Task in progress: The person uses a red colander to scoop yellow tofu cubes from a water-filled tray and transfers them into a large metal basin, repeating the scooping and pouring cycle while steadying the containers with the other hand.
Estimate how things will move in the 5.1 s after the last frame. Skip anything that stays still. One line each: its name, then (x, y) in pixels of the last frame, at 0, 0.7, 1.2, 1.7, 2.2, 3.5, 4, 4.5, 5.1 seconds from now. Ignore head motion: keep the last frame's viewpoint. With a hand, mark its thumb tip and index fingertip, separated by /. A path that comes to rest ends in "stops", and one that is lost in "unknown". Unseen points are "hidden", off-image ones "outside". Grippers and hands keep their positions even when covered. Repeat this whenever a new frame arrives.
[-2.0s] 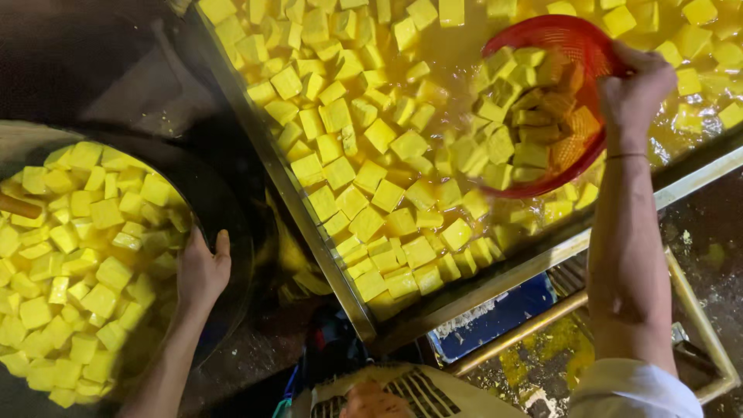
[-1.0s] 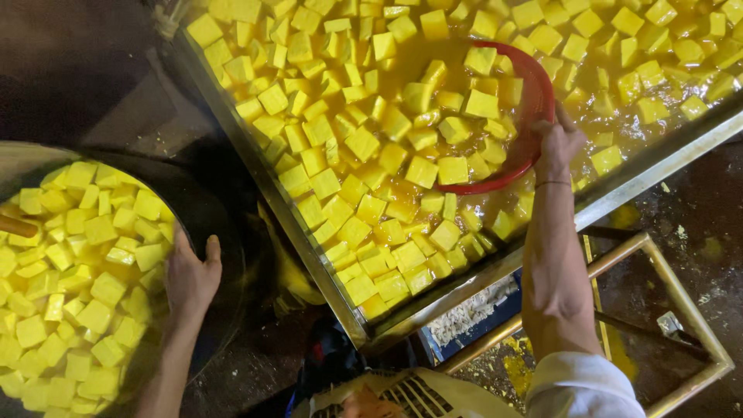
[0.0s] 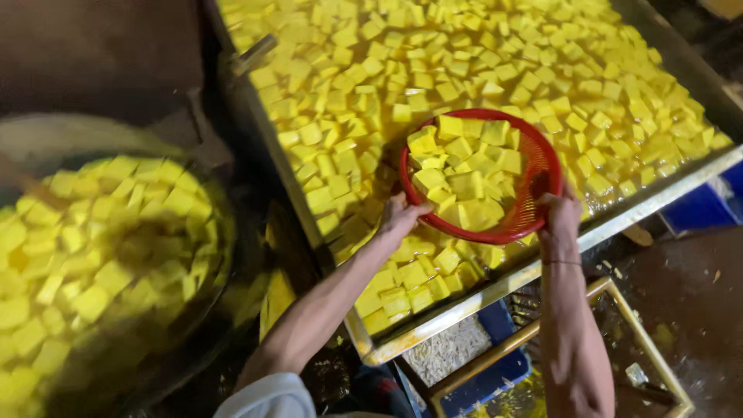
red plastic colander: (481, 175) (139, 203) (190, 174) (150, 193) (355, 163) (428, 240) (483, 258) (572, 83) (511, 124)
batch of yellow tofu cubes: (464, 172) (110, 225) (175, 196) (138, 253) hidden hidden hidden hidden hidden
left hand: (436, 201)/(429, 199) (81, 326)/(121, 315) (174, 269)/(198, 260) (217, 263)/(220, 264) (160, 309)/(166, 283) (119, 376)/(104, 399) (282, 199)/(231, 172) (226, 237)/(189, 209) (224, 228)/(177, 204)
right hand: (539, 196)/(550, 161) (259, 171)/(246, 99) (226, 123)/(201, 63) (57, 195)/(53, 186) (452, 278)/(452, 224) (446, 334)/(452, 299) (475, 358)/(475, 340) (559, 93)/(569, 60) (511, 158)/(509, 120)

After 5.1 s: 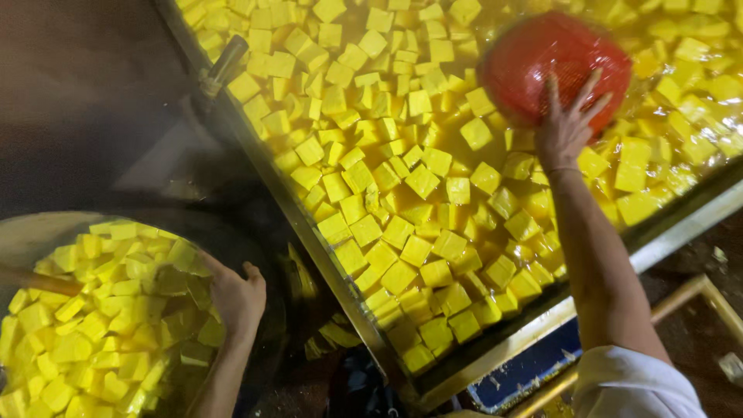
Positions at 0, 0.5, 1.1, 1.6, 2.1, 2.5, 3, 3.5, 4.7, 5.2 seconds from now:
red plastic colander: (554, 74) (555, 155) (534, 162) (515, 153) (490, 143) (488, 140) (532, 152) (518, 154) (503, 154) (449, 182)
batch of yellow tofu cubes: hidden hidden hidden hidden (466, 142) (469, 136) (522, 157) hidden (488, 147) (408, 183)
left hand: (246, 261)/(192, 248) (280, 256)/(226, 238) (263, 264)/(213, 247) (247, 266)/(196, 250) (245, 256)/(193, 238) (241, 254)/(189, 236) (241, 261)/(190, 245) (239, 259)/(189, 242) (462, 183)/(451, 184) (390, 277)/(379, 255)
right hand: (555, 117)/(551, 71) (513, 152)/(569, 123) (534, 141)/(549, 136) (547, 126)/(549, 101) (540, 141)/(558, 112) (554, 148)/(576, 121) (575, 112)/(562, 85) (538, 131)/(543, 105) (567, 167)/(574, 132) (574, 187)/(566, 138)

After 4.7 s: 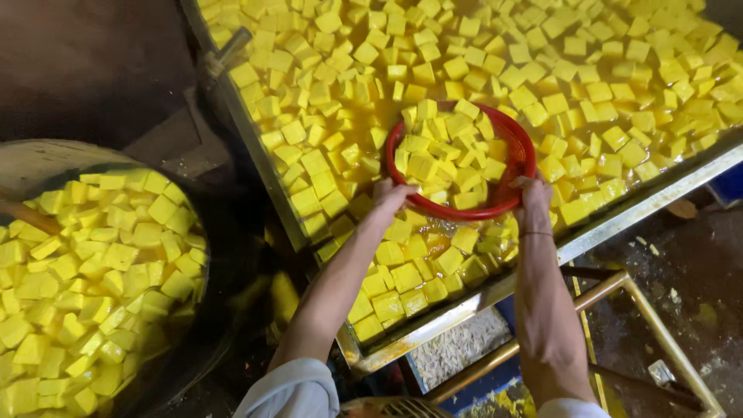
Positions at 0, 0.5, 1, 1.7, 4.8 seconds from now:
red plastic colander: (460, 160) (399, 153) outside outside outside
batch of yellow tofu cubes: (448, 153) (368, 154) outside outside hidden
left hand: (423, 180)/(415, 182) (345, 232)/(339, 218) outside outside outside
right hand: (512, 176)/(519, 149) (494, 164)/(489, 126) outside outside outside

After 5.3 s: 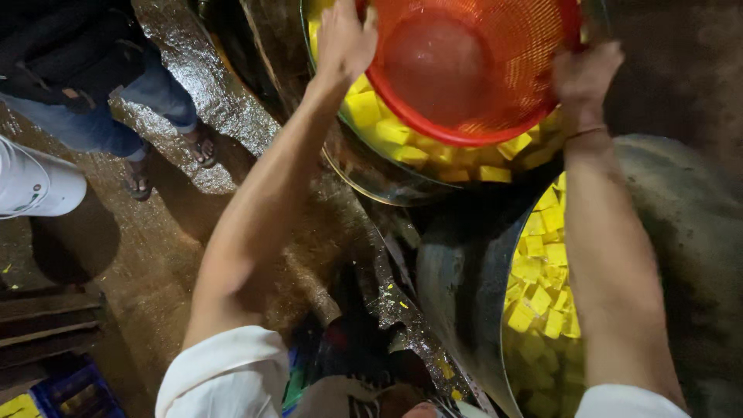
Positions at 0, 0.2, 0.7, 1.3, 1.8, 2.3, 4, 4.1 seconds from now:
red plastic colander: (467, 52) (494, 60) (554, 77) (523, 77) (509, 57) (493, 35) (609, 59) (682, 86)

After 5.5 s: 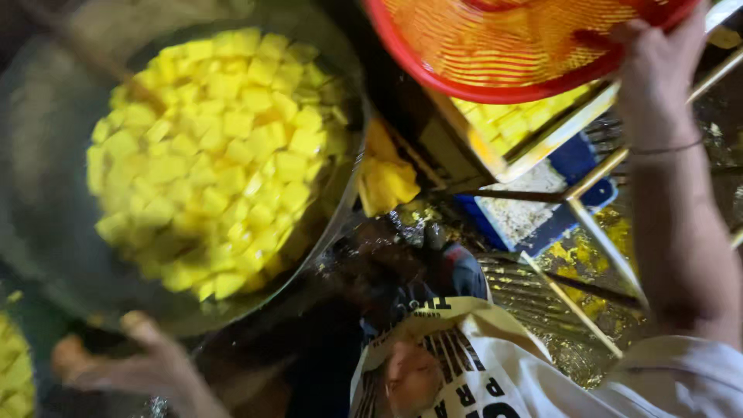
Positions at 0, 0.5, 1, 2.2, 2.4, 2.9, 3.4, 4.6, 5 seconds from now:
red plastic colander: (528, 29) outside outside outside outside outside outside outside outside
left hand: (144, 319)/(84, 338) (354, 157)/(314, 137) (326, 153)/(295, 148) (363, 141)/(340, 130) (374, 141)/(349, 128) (372, 131)/(346, 123) (341, 138)/(311, 136) (464, 39)/(426, 31) outside/(491, 3)
right hand: (638, 19)/outside outside outside outside outside outside outside outside outside

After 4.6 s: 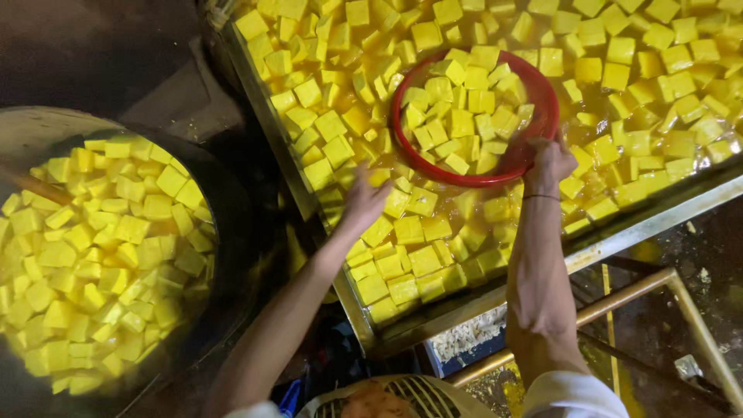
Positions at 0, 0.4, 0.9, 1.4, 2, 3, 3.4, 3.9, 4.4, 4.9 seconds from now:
red plastic colander: (476, 116) (493, 117) (310, 121) outside outside outside (206, 178) (652, 103) (632, 143) (561, 170)
batch of yellow tofu cubes: (464, 111) (477, 111) (281, 118) outside outside hidden hidden hidden hidden hidden
left hand: (396, 178)/(367, 156) (442, 145)/(433, 146) (268, 229)/(265, 204) outside outside outside (243, 380)/(210, 326) (262, 247)/(241, 233) (249, 267)/(229, 256) (281, 281)/(271, 257)
right hand: (531, 131)/(551, 109) (557, 129)/(567, 100) (459, 123)/(436, 41) outside outside outside (235, 215)/(233, 181) (719, 129)/outside (610, 185)/(634, 127) (520, 174)/(596, 147)

